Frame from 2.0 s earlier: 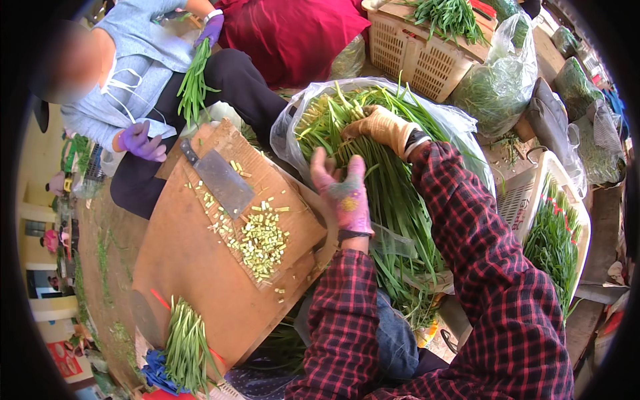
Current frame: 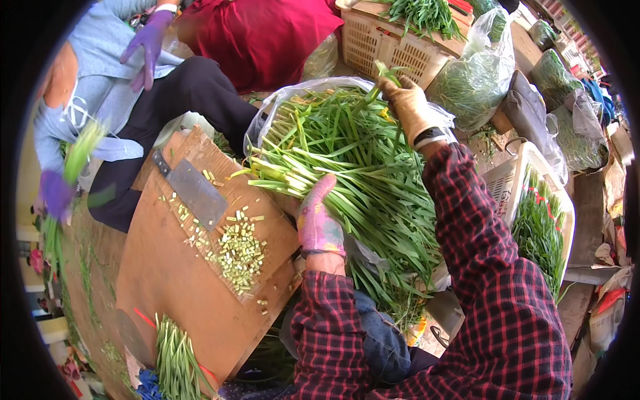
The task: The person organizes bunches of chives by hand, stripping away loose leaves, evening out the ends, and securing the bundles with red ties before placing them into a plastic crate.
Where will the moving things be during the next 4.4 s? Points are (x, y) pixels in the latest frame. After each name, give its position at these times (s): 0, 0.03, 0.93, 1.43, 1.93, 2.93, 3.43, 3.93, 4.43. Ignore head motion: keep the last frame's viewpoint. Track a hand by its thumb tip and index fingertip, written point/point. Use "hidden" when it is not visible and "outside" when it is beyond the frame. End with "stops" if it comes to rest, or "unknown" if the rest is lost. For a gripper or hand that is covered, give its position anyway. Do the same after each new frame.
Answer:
bunch of green chives: (345, 192) (342, 193) (338, 187) (385, 179) (395, 179) (398, 192) (515, 191) outside (262, 373)
left hand: (331, 178)/(317, 166) (330, 179)/(315, 168) (317, 197)/(317, 180) (331, 185)/(304, 164) (333, 188)/(295, 175) (348, 177)/(321, 147) (343, 193)/(331, 170) outside outside/(287, 376)
right hand: (376, 78)/(392, 77) (370, 81)/(383, 79) (305, 188)/(306, 144) (364, 139)/(362, 115) (385, 142)/(379, 118) (399, 168)/(384, 136) (565, 127)/(557, 102) outside outside

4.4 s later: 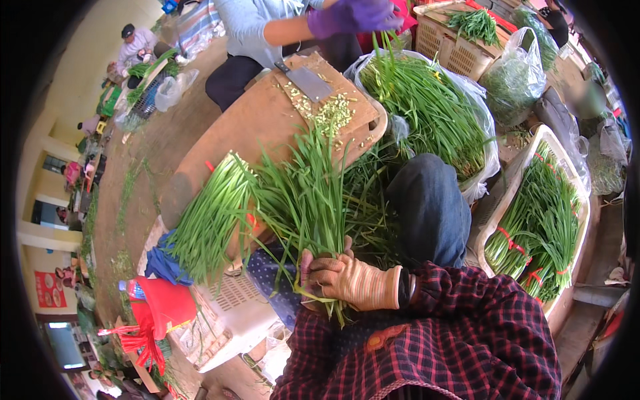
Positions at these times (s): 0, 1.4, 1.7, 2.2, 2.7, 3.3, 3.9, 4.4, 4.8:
bunch of green chives: (312, 210) (293, 234) (288, 238) (288, 238) (281, 246) (265, 249) (200, 260) (218, 236) (209, 245)
left hand: (305, 248)/(329, 230) (307, 284)/(317, 264) (314, 291)/(317, 269) (309, 295)/(317, 271) (289, 301)/(303, 275) (275, 327)/(286, 272) (220, 290)/(216, 245) (223, 241)/(226, 217) (201, 245)/(209, 225)
right hand: (340, 297)/(323, 290) (431, 197)/(427, 189) (317, 236)/(325, 222) (312, 227)/(314, 223) (407, 161)/(404, 171) (314, 212)/(310, 200) (383, 238)/(383, 231) (308, 263)/(313, 260) (423, 237)/(414, 241)

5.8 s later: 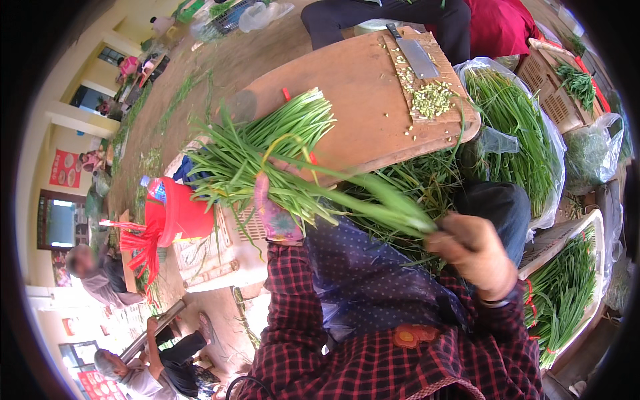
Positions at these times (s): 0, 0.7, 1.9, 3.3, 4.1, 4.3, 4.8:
bunch of green chives: (262, 175) (313, 180) (369, 170) (341, 35) (339, 57) (322, 78) (259, 138)
left hand: (260, 176)/(267, 155) (360, 205)/(370, 196) (377, 203)/(405, 205) (381, 85)/(384, 61) (359, 68)/(353, 52) (314, 42)/(318, 37) (176, 106)/(187, 111)
right hand: (433, 241)/(436, 242) (374, 229)/(387, 230) (397, 246)/(402, 241) (386, 73)/(371, 52) (349, 87)/(361, 43) (387, 167)/(398, 139) (424, 253)/(430, 232)

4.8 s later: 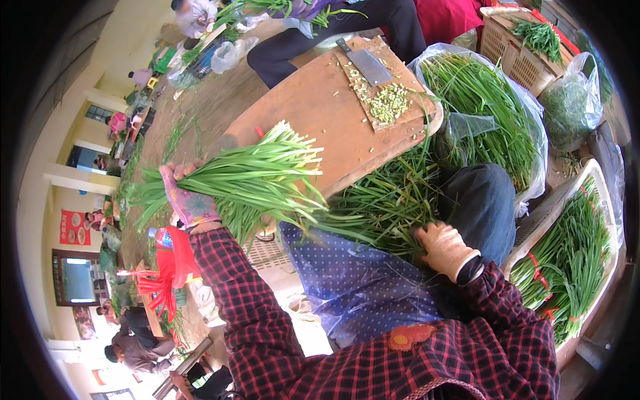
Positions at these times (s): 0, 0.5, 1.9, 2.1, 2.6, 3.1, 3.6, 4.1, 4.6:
bunch of green chives: (238, 180) (260, 201) (280, 231) (283, 232) (273, 223) hidden hidden hidden hidden
left hand: (163, 167)/(174, 170) (179, 192)/(188, 196) (202, 214)/(203, 210) (199, 214)/(201, 210) (191, 212)/(192, 211) unknown
right hand: (412, 252)/(415, 231) (389, 246)/(389, 252) (367, 234)/(354, 230) (444, 230)/(440, 247) (351, 253)/(346, 251) (370, 192)/(363, 200) (379, 201)/(382, 181) (392, 230)/(381, 223) (363, 225)/(348, 217)

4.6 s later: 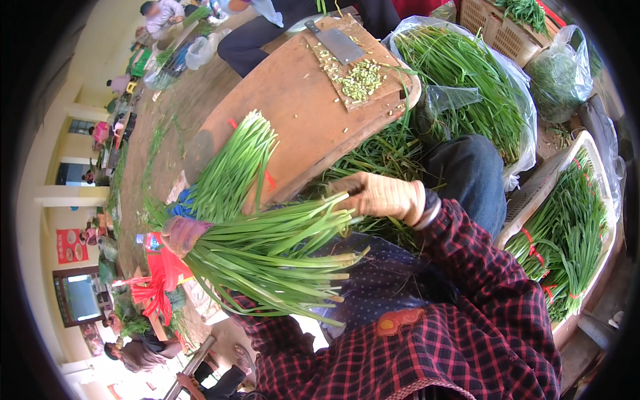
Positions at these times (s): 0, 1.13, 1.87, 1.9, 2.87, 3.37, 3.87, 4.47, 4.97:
bunch of green chives: hidden (256, 244) (256, 228) (257, 228) (258, 174) (246, 169) (245, 176) (234, 191) (259, 190)
right hand: (337, 214)/(321, 206) (402, 202)/(386, 203) (336, 215)/(339, 207) (337, 214)/(340, 207) (330, 238)/(331, 216) (316, 235)/(301, 228) (398, 226)/(403, 209) (385, 221)/(390, 207) (300, 226)/(284, 204)

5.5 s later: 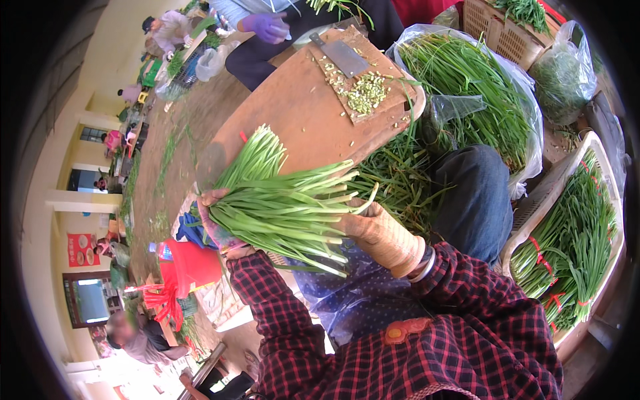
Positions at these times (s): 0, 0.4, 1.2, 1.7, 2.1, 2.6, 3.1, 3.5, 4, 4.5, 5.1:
bunch of green chives: (275, 212) (266, 208) (271, 214) (261, 209) (277, 216) (249, 217) (245, 215) (269, 222) (271, 204) (253, 169) (288, 219)
left hand: (201, 199)/(211, 200) (192, 199)/(200, 203) (187, 205)/(195, 209) (174, 204)/(182, 205) (184, 206)/(190, 206) (172, 223)/(177, 224) (158, 218)/(165, 220) (172, 204)/(187, 202) (174, 191)/(185, 184) (165, 168)/(179, 173) (231, 238)/(242, 236)
right hand: (338, 220)/(318, 204) (420, 204)/(415, 199) (361, 241)/(344, 236) (331, 212)/(330, 202) (379, 208)/(363, 203) (386, 224)/(383, 208) (440, 136)/(433, 140) (271, 75)/(268, 77) (319, 154)/(316, 163) (381, 170)/(377, 178) (382, 174)/(323, 172)

